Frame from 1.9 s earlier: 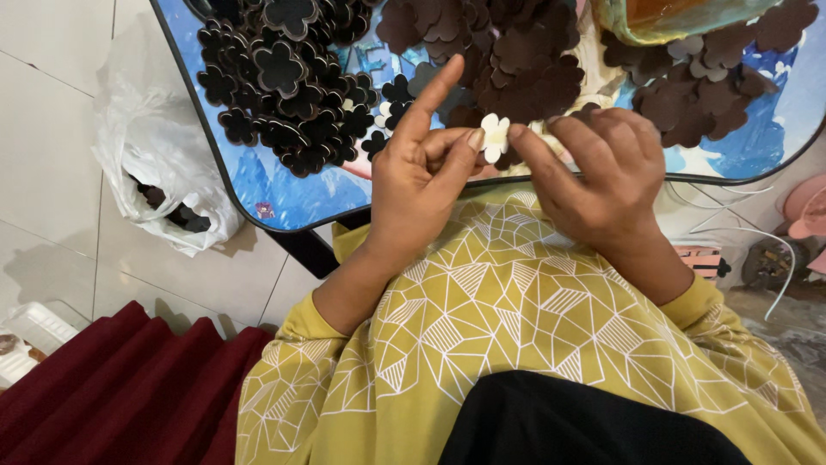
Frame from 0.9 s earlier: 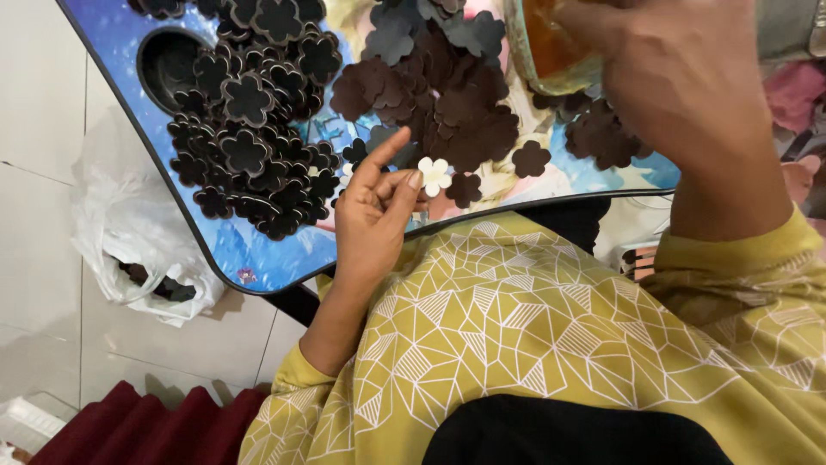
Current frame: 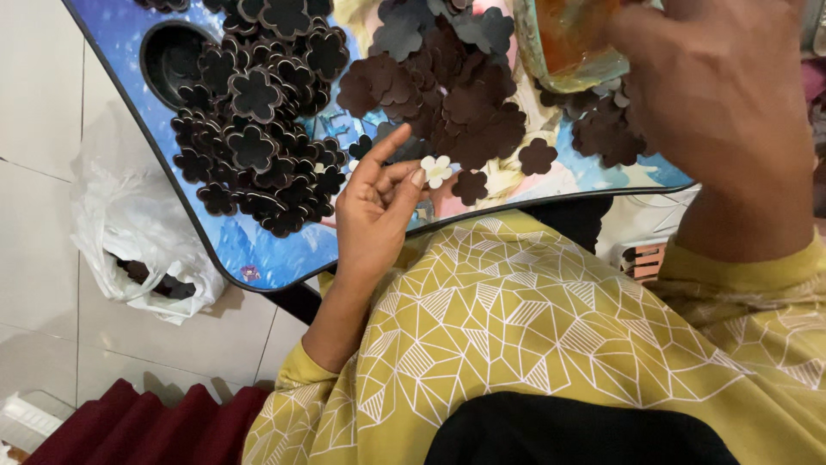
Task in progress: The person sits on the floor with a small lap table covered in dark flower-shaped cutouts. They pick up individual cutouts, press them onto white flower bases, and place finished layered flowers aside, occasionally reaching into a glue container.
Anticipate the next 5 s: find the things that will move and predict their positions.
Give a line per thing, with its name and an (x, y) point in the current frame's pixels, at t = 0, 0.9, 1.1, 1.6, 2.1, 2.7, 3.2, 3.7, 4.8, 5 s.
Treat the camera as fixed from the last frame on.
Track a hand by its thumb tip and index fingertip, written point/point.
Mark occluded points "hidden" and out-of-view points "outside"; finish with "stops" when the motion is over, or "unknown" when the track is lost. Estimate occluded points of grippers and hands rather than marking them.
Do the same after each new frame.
small black flower cutout with white back: (436, 171) (463, 191) (462, 191) (462, 201) (486, 251) (538, 212) (556, 208) (581, 216) (467, 254) (466, 254)
left hand: (418, 176)/(404, 131) (445, 193)/(429, 142) (445, 194)/(427, 142) (444, 201)/(429, 151) (474, 244)/(477, 208) (433, 201)/(418, 185) (475, 184)/(464, 165) (496, 179)/(493, 178) (449, 251)/(453, 219) (448, 251)/(452, 220)
right hand: (641, 72)/(626, 85) (494, 204)/(457, 196) (501, 202)/(462, 196) (538, 195)/(516, 186) (501, 249)/(526, 219) (553, 214)/(580, 185) (572, 207)/(597, 182) (598, 216)/(623, 187) (488, 247)/(493, 211) (485, 245)/(490, 210)

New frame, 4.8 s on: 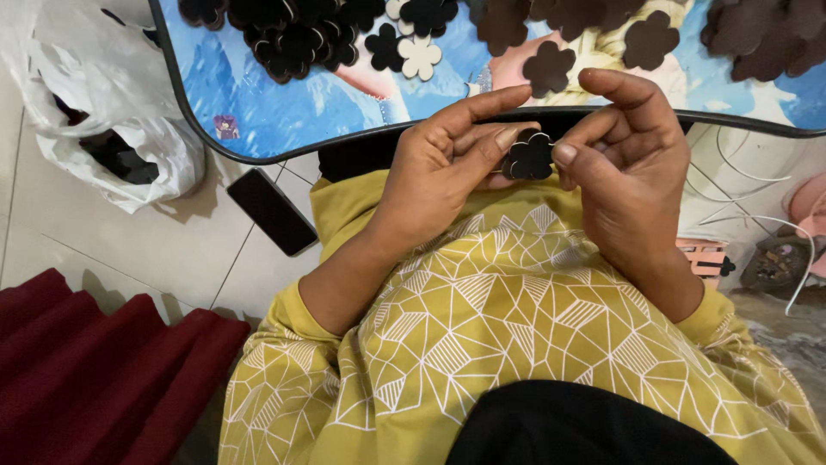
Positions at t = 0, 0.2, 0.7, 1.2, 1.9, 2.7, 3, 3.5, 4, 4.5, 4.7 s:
left hand: (508, 139)/(524, 93) (507, 138)/(524, 91) (501, 132)/(519, 85) (509, 152)/(510, 86) (510, 150)/(504, 71) (513, 156)/(507, 75) (522, 159)/(506, 78) (519, 153)/(500, 72) (530, 163)/(516, 68) (525, 159)/(512, 81) (523, 161)/(511, 85)
right hand: (566, 150)/(591, 92) (562, 147)/(587, 90) (556, 146)/(582, 88) (552, 147)/(586, 88) (563, 143)/(593, 87) (550, 155)/(582, 92) (550, 155)/(581, 93) (530, 168)/(557, 93) (561, 153)/(600, 71) (550, 159)/(595, 74) (541, 161)/(591, 74)

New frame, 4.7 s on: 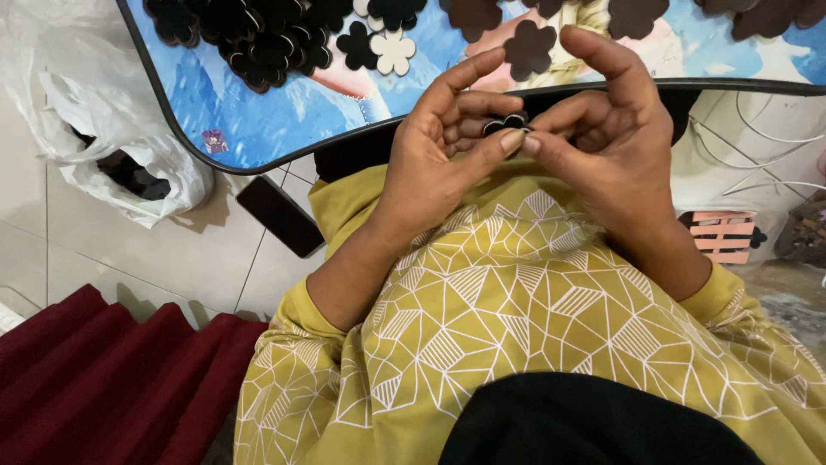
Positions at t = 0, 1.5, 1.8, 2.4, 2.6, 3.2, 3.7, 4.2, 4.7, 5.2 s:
small black flower cutout with white back: (507, 130) (517, 122) (518, 119) (520, 118) (520, 115) (467, 74) hidden hidden hidden hidden
dark brown flower cutout: (507, 128) (517, 120) (518, 116) (520, 115) (520, 112) (467, 74) hidden hidden hidden hidden
left hand: (509, 141)/(491, 64) (503, 130)/(471, 42) (503, 124)/(470, 42) (503, 128)/(471, 43) (504, 124)/(471, 48) (453, 82)/(402, 14) (288, 0)/outside (398, 22)/outside (401, 28)/outside (402, 30)/outside
right hand: (529, 139)/(574, 42) (542, 125)/(590, 38) (542, 118)/(592, 34) (544, 118)/(592, 37) (549, 115)/(590, 34) (574, 101)/(645, 13) (596, 96)/(639, 30) outside outside outside

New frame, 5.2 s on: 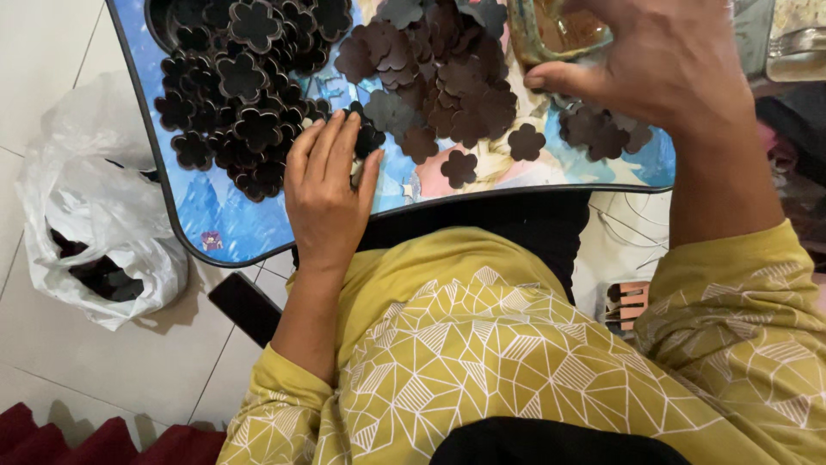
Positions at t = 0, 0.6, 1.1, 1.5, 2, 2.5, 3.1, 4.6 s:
small black flower cutout with white back: hidden hidden (352, 136) (414, 196) (446, 213) (449, 210) (458, 229) (534, 191)
left hand: (375, 155)/(353, 123) (371, 150)/(358, 128) (352, 152)/(341, 130) (405, 193)/(382, 148) (434, 209)/(402, 147) (436, 208)/(403, 147) (447, 214)/(436, 168) (438, 151)/(433, 148)
right hand: (548, 87)/(583, 17) (524, 87)/(562, 23) (557, 120)/(604, 65) (527, 199)/(523, 172) (478, 225)/(454, 211) (465, 229)/(452, 219) (479, 220)/(490, 203) (552, 190)/(576, 166)

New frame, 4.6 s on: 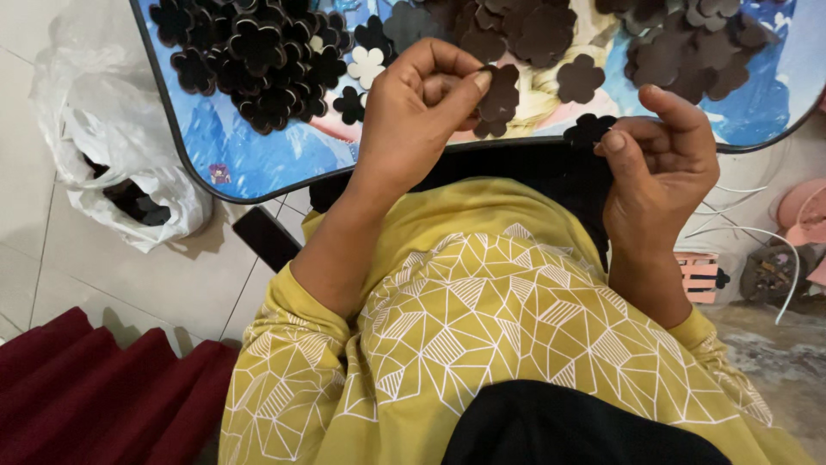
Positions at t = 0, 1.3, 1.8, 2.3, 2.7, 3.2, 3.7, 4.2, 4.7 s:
small black flower cutout with white back: (590, 133) (577, 128) (565, 129) (583, 136) (511, 177) (487, 186) stops
brown flower cutout: (498, 90) hidden hidden (456, 96) stops
dark brown flower cutout: hidden hidden hidden (488, 107) (477, 175) (480, 184) stops
left hand: (483, 77)/(477, 73) (524, 55)/(519, 2) (520, 57)/(529, 8) (487, 103)/(486, 84) (458, 175)/(479, 153) (462, 188)/(482, 152) (461, 197)/(474, 139) (447, 192)/(469, 135) (477, 202)/(463, 127)
right hand: (612, 132)/(647, 104) (602, 129)/(632, 103) (589, 131)/(622, 101) (604, 137)/(635, 106) (541, 172)/(558, 128) (513, 180)/(524, 134) (512, 188)/(519, 132) (508, 185)/(519, 135) (503, 183)/(513, 130)

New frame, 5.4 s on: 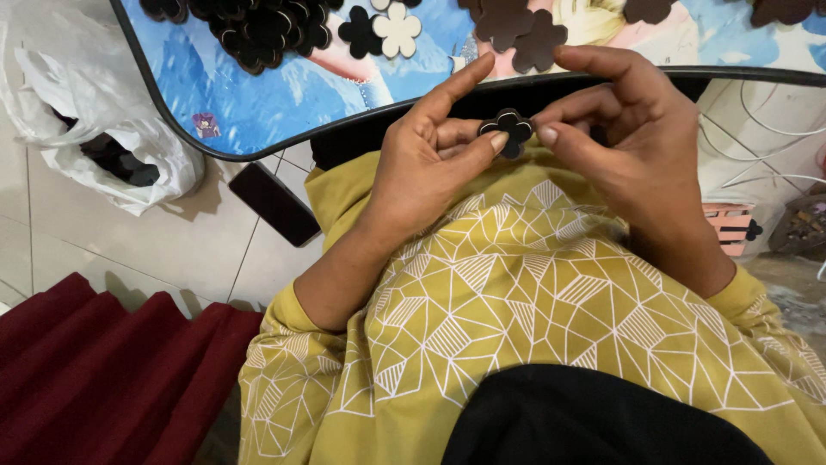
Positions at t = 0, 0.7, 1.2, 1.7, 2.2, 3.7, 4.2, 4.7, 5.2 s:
small black flower cutout with white back: (507, 133) (512, 137) (509, 133) (510, 132) (509, 128) (524, 115) (525, 123) (420, 47) hidden
dark brown flower cutout: (506, 130) (511, 134) (508, 130) (509, 129) (508, 126) (524, 113) (525, 123) (420, 47) hidden
left hand: (498, 143)/(486, 56) (504, 140)/(487, 55) (496, 134)/(480, 57) (502, 134)/(483, 53) (502, 132)/(481, 51) (506, 149)/(482, 52) (505, 141)/(480, 45) (403, 77)/outside outside
right hand: (549, 134)/(568, 63) (541, 136)/(556, 58) (528, 145)/(549, 54) (531, 136)/(548, 56) (532, 129)/(551, 53) (538, 130)/(566, 49) (532, 136)/(568, 34) (566, 149)/(600, 14) (577, 132)/(594, 53)

